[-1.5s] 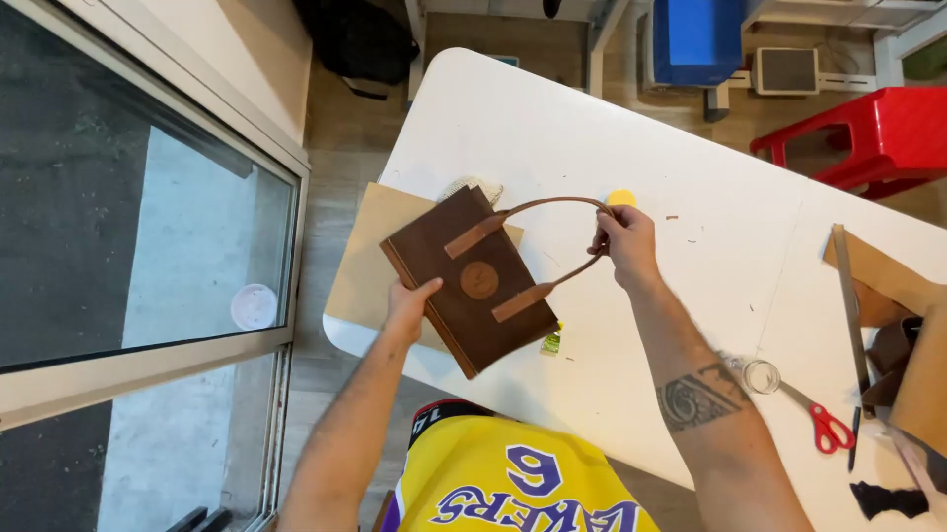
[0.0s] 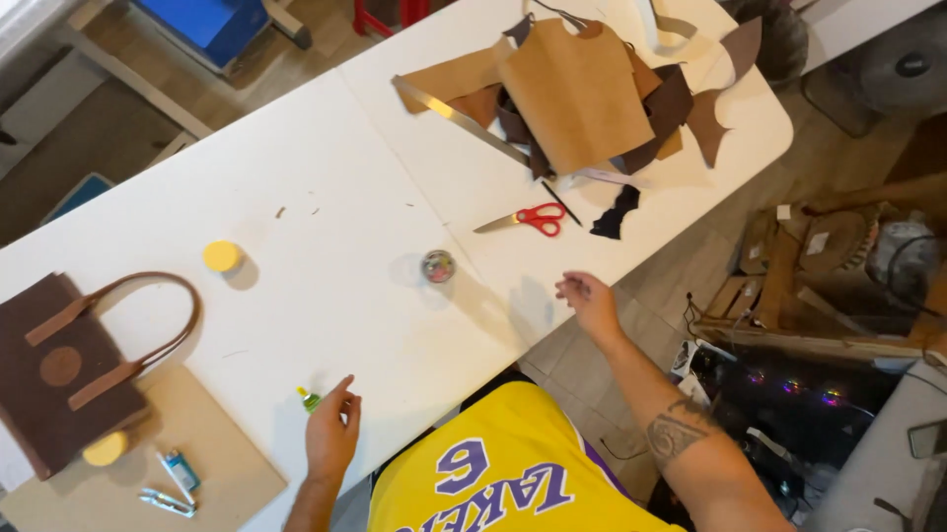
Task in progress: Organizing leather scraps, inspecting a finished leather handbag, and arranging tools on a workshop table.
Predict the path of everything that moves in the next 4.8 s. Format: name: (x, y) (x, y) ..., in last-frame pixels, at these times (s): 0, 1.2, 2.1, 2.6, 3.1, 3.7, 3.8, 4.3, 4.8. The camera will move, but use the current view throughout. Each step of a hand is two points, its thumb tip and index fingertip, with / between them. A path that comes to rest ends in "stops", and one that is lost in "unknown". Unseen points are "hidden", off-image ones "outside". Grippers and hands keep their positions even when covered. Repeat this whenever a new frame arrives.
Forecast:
bundle of large tan and dark leather pieces: (577, 100) (552, 123) (564, 89) hidden hidden (164, 333) (137, 386) (157, 440) (141, 466)
left hand: (354, 401)/(351, 378) (475, 380)/(464, 365) (469, 379)/(458, 366) (477, 344)/(458, 321) (387, 320)/(400, 262) outside outside (160, 514)/outside (220, 484)/(147, 507)
right hand: (565, 284)/(563, 278) (610, 91)/(632, 62) (633, 69)/(623, 55) unknown

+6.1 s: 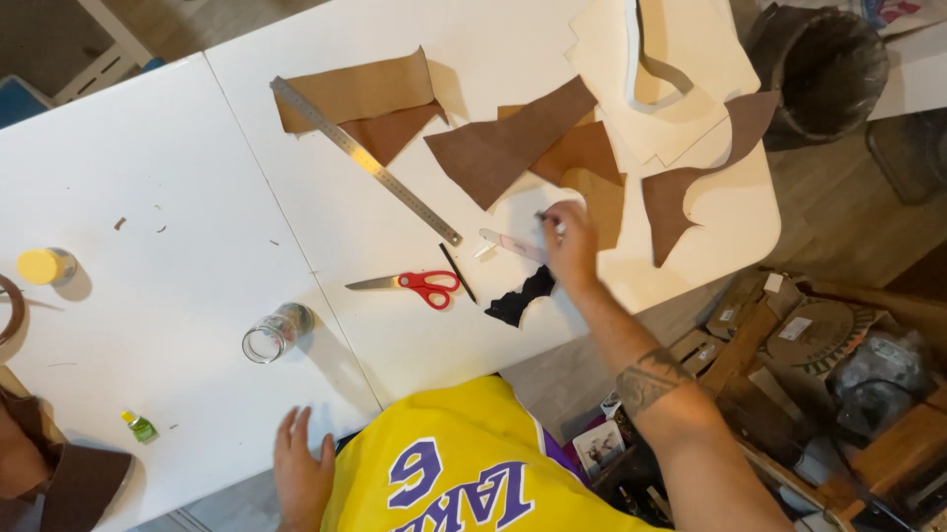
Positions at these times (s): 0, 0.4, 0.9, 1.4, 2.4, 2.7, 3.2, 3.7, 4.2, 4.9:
bunch of small brown leather scraps: (540, 148) (540, 148) (536, 141) (542, 143) (127, 352) (128, 346) (123, 353) stops
curved dark brown leather scrap: (684, 189) (684, 189) (684, 189) (684, 189) (684, 189) (684, 189) (684, 189) (680, 185) (331, 205) (188, 245)
long white strip: (639, 62) (639, 62) (639, 62) (639, 62) (639, 62) (639, 62) (639, 62) (639, 62) (639, 62) (622, 28)
tiny black scrap: (545, 219) (445, 295) (352, 366) (336, 368) hidden hidden (327, 361) stops
left hand: (331, 434)/(308, 405) (395, 324)/(417, 310) (346, 370)/(350, 345) (337, 359)/(334, 364) (82, 461)/(119, 404) (64, 406)/(57, 405) (232, 426)/(180, 413) (323, 436)/(279, 408) (342, 416)/(311, 393) (336, 473)/(311, 459)
right hand: (549, 219)/(544, 217) (405, 352)/(395, 352) (552, 190)/(578, 145) (558, 142)/(547, 121) (80, 367)/(100, 353) (112, 390)/(150, 352) (494, 293)/(510, 275) (668, 170)/(681, 165) (339, 271)/(333, 252) (623, 105)/(643, 87)

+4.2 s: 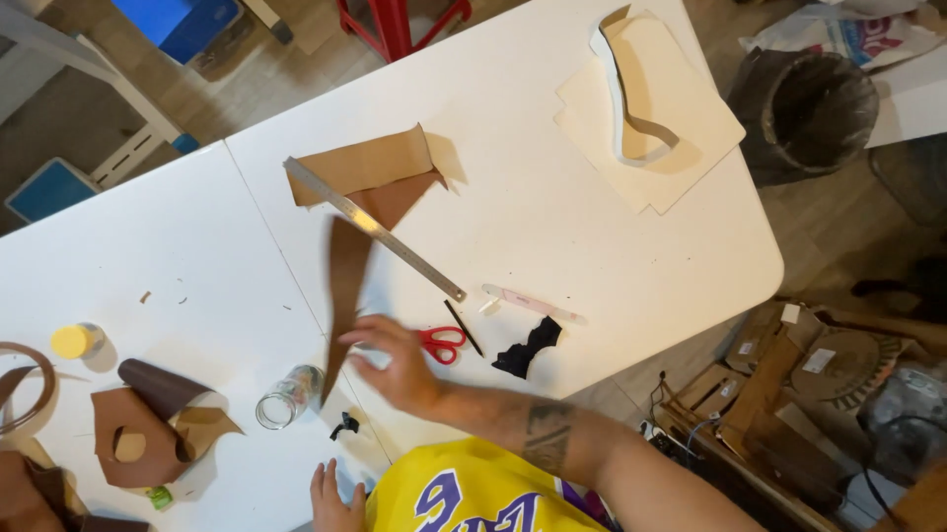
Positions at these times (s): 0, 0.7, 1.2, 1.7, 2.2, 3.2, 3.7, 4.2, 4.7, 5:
curved dark brown leather scrap: (346, 281) (225, 314) stops
long white strip: (618, 96) (611, 100) (281, 256) (76, 443) stops
black fabric piece: (527, 347) (527, 347) (527, 347) (527, 347) (527, 347) (527, 347) (522, 351) (398, 401) (325, 342) (333, 339)
tiny black scrap: (345, 426) (345, 426) (345, 426) (345, 426) (345, 426) (345, 426) (345, 426) (353, 428) (287, 510) (301, 478)
small green glue bottle: (160, 498) (160, 498) (160, 498) (160, 498) (174, 498) (183, 503) stops
left hand: (361, 486)/(329, 462) outside (347, 529)/(325, 515) outside (199, 513)/(179, 498) (280, 531)/(240, 513) (343, 453)/(324, 432) (352, 442)/(347, 434) (287, 507)/(298, 509) (296, 483)/(300, 478)
right hand: (355, 353)/(349, 336) (620, 167)/(637, 149) (277, 349)/(282, 338) (221, 512)/(222, 479) (292, 516)/(295, 492) (374, 461)/(372, 439) (509, 381)/(507, 350) (392, 408)/(395, 397) (328, 365)/(332, 333) (295, 446)/(290, 461)

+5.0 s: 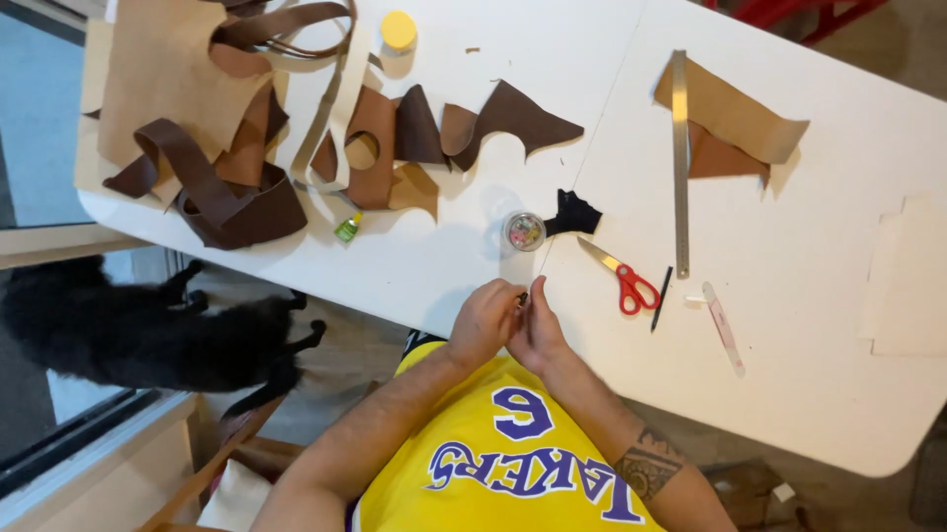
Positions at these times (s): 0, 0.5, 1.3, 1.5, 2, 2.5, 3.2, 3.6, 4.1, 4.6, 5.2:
tiny black scrap: (522, 299) (618, 355) (862, 521) outside outside hidden hidden hidden hidden hidden hidden
left hand: (524, 299)/(524, 298) (623, 360)/(645, 349) (839, 502)/(842, 511) (874, 526)/(865, 504) (790, 452)/(765, 438) outside outside outside outside (540, 518)/(540, 509) (344, 417)/(338, 409)
right hand: (539, 272)/(494, 276) (611, 353)/(614, 345) (854, 523)/(855, 520) outside outside outside (897, 477)/(881, 465) (807, 482)/(790, 473) (685, 443)/(672, 433) (561, 358)/(554, 359) (471, 369)/(465, 360)

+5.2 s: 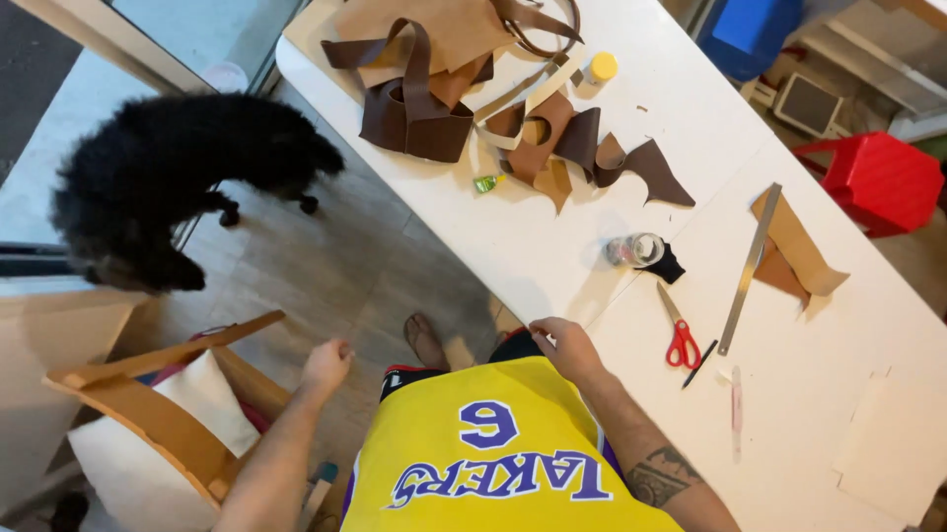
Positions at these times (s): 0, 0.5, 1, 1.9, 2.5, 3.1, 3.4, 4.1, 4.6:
left hand: (354, 351)/(347, 344) (361, 248)/(357, 240) (346, 25)/outside outside outside outside outside outside outside
right hand: (537, 336)/(531, 329) (520, 234)/(515, 228) (413, 97)/(449, 60) (377, 36)/(423, 12) outside outside outside outside outside

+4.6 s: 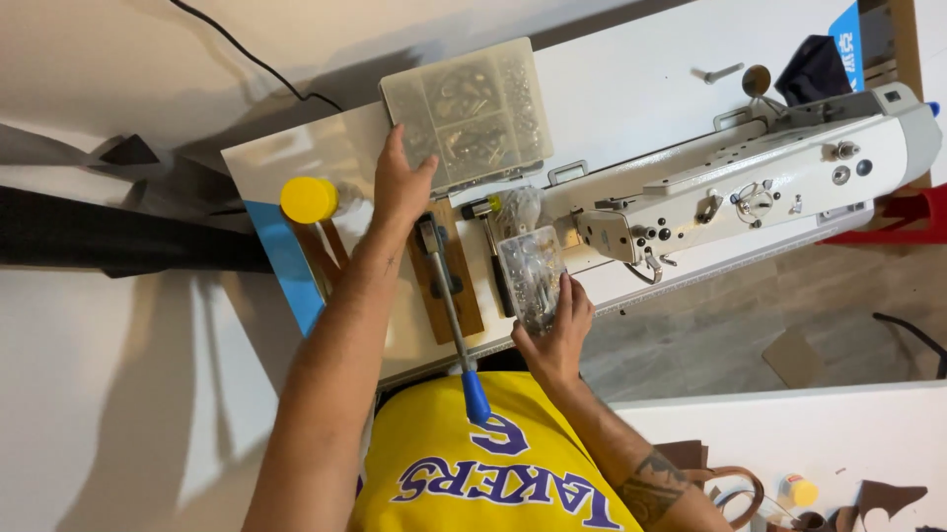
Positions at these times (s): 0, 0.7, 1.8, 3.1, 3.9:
small clear box of rivets: (534, 278) (494, 114) (541, 73) (489, 160) (489, 160)
large translucent organizer box: (468, 115) (446, 126) (464, 74) (444, 128) (444, 128)
left hand: (433, 156)/(396, 127) (390, 145)/(400, 138) (354, 131)/(378, 80) (455, 381)/(443, 365) (644, 476)/(630, 416)
right hand: (518, 321)/(565, 270) (487, 136)/(556, 101) (556, 53)/(606, 23) (530, 436)/(530, 420) outside

